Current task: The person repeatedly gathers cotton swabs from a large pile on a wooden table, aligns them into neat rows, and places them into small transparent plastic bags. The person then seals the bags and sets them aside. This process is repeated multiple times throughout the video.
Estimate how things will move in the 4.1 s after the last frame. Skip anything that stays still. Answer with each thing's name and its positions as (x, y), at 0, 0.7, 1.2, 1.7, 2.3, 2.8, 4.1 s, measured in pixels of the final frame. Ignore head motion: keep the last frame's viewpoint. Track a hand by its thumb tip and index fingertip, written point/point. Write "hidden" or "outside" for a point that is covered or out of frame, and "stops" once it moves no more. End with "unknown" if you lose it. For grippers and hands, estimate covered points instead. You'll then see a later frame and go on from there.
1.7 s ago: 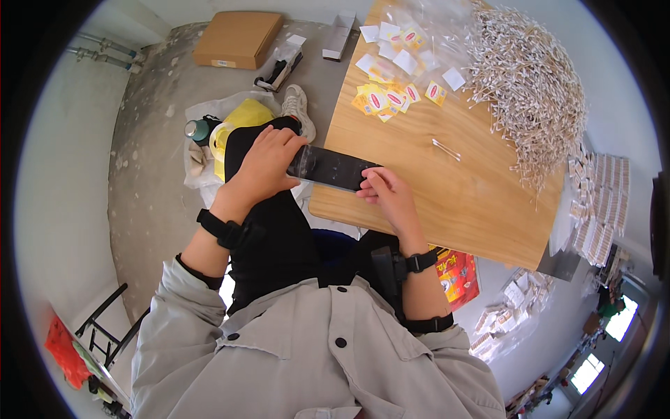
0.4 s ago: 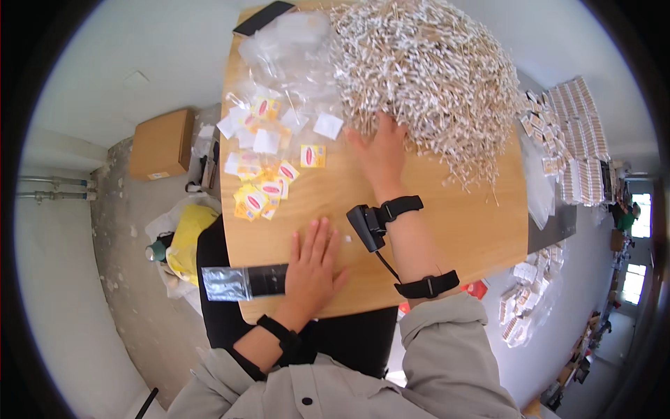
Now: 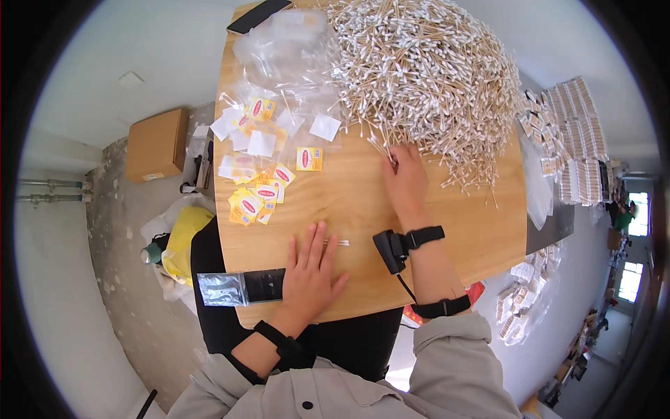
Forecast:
bunch of cotton swabs: (385, 150) (382, 174) (346, 202) (337, 238) (335, 245) (338, 249) (341, 259)
right hand: (384, 160)/(388, 156) (389, 184)/(393, 174) (356, 215)/(360, 206) (328, 206)/(335, 200) (359, 209)/(366, 200) (354, 219)/(356, 215) (391, 190)/(400, 181)

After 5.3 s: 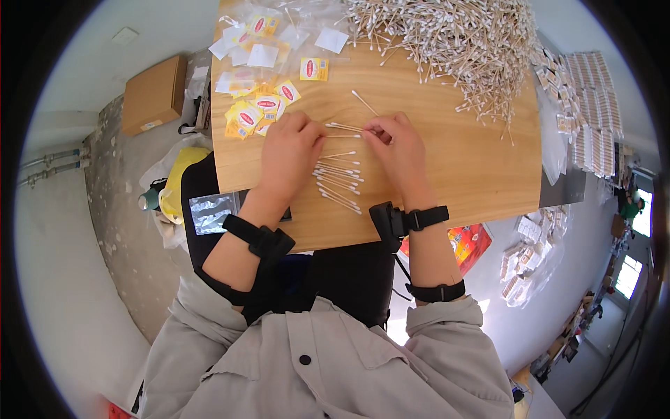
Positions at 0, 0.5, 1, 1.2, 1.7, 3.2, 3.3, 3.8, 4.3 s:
bunch of cotton swabs: (338, 180) (340, 184) (341, 185) (340, 185) (344, 181) (333, 167) stops
left hand: (316, 140)/(317, 134) (342, 213)/(327, 151) (341, 217)/(329, 161) (339, 209)/(321, 147) (342, 209)/(340, 143) (353, 216)/(330, 147) (353, 218)/(331, 150) (350, 215)/(329, 146) (346, 210)/(320, 146)
right hand: (367, 138)/(369, 129) (356, 156)/(355, 146) (359, 153)/(360, 146) (372, 140)/(370, 131) (374, 125)/(373, 120) (394, 155)/(385, 132) (393, 157)/(383, 136) (384, 154)/(376, 133) (367, 145)/(364, 125)

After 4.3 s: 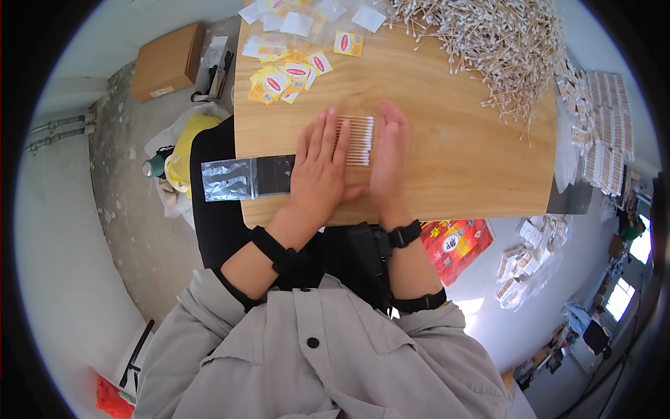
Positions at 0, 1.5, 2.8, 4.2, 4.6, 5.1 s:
black flat plate: (265, 176) (265, 176) (261, 168) (257, 164) stops
bunch of cotton swabs: (354, 140) (306, 170) (285, 169) (295, 168) (298, 166) (301, 165)
left hand: (363, 187)/(345, 120) (310, 187)/(298, 144) (261, 191)/(245, 174) (316, 200)/(280, 152) (318, 200)/(288, 152) (316, 200)/(286, 152)
right hand: (393, 124)/(391, 104) (314, 154)/(312, 131) (310, 136)/(306, 112) (313, 133)/(314, 111) (313, 134)/(310, 109) (324, 143)/(326, 121)

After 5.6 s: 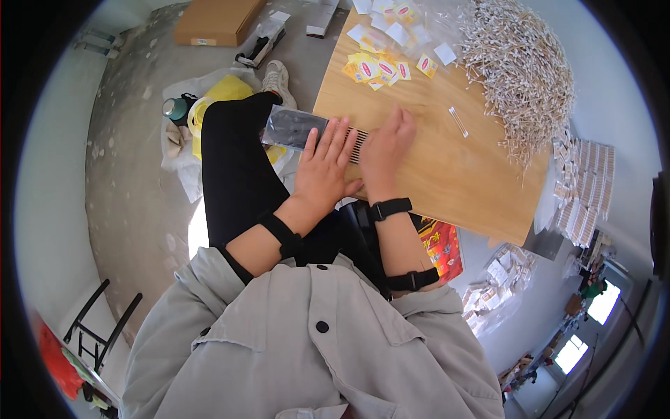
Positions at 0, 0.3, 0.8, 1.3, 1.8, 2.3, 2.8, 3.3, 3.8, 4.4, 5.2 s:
black flat plate: (309, 132) (307, 133) (316, 130) (316, 128) (316, 126) (314, 130) (303, 134) (310, 137) (332, 140) stops
small transparent plastic bag: (289, 127) (286, 126) (276, 120) (271, 120) (275, 111) (270, 119) (290, 129) (294, 131) stops
bunch of cotton swabs: (355, 146) (344, 142) (336, 141) (335, 140) (334, 139) (327, 137) stops
left hand: (359, 181)/(352, 130) (340, 164)/(337, 127) (317, 142)/(303, 131) (315, 142)/(301, 128) (316, 133)/(306, 131) (320, 135)/(311, 131) (295, 121)/(291, 121) (295, 122)/(291, 118) (309, 140)/(307, 114) (304, 136)/(309, 127) (296, 133)/(301, 129)
right hand: (381, 125)/(394, 104) (372, 121)/(382, 102) (369, 121)/(379, 101) (367, 121)/(377, 101) (368, 119)/(377, 101) (354, 116)/(364, 97) (356, 116)/(363, 97) (364, 120)/(376, 100) (415, 104)/(424, 94) (387, 85)/(396, 74) (378, 81)/(387, 69)

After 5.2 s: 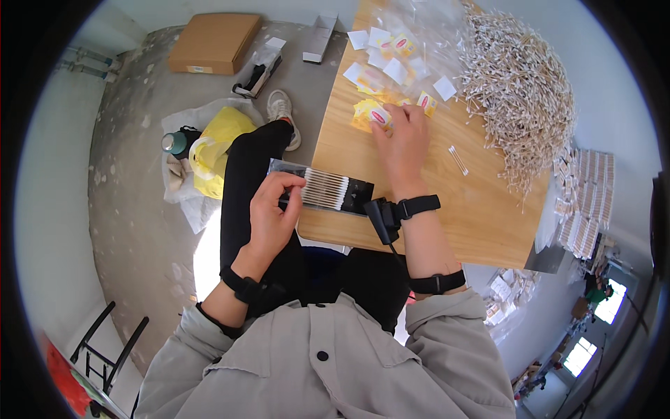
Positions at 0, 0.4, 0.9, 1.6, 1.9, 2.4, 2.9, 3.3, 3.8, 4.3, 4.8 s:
black flat plate: (331, 192) (330, 191) (333, 190) (319, 186) (317, 185) (319, 185) (328, 189) (329, 189) stops
bunch of cotton swabs: (325, 190) (324, 189) (325, 189) (321, 187) (323, 187) (327, 187) (312, 185) (308, 185) stops
yellow paper label: (380, 117) (380, 115) (379, 120) (346, 187) (334, 193) (329, 188) (318, 187) (313, 187) stops
bunch of cotton swabs: hidden hidden hidden hidden hidden hidden hidden hidden (428, 158) (403, 181) (407, 182)
left hand: (295, 187)/(300, 183) (282, 183)/(286, 180) (278, 184)/(278, 175) (294, 169)/(296, 169) (294, 173)/(297, 170) (284, 160)/(291, 170) (290, 160)/(293, 173) (272, 161)/(273, 164) (403, 222)/(422, 182) (410, 210)/(421, 175) (409, 211)/(421, 175)
right hand: (376, 123)/(386, 110) (373, 123)/(386, 111) (383, 121)/(391, 111) (352, 195)/(363, 183) (338, 198)/(353, 185) (372, 184)/(378, 166) (341, 181)/(349, 157) (386, 178)/(396, 162) (435, 171)/(438, 161) (466, 115)/(477, 112) (450, 168)/(451, 165)

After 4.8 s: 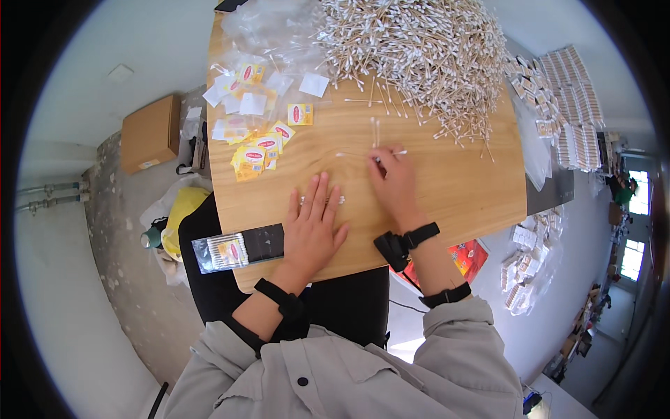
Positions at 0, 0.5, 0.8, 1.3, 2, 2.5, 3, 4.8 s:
bunch of cotton swabs: (327, 199) (332, 188) (335, 182) (340, 173) (351, 182) (347, 179) (351, 182) (348, 200)
right hand: (372, 160)/(371, 156) (379, 106)/(378, 102) (375, 101)/(381, 96) (368, 136)/(364, 130) (394, 185)/(393, 173) (362, 179)/(364, 173) (382, 154)/(381, 144) (385, 185)/(375, 165)

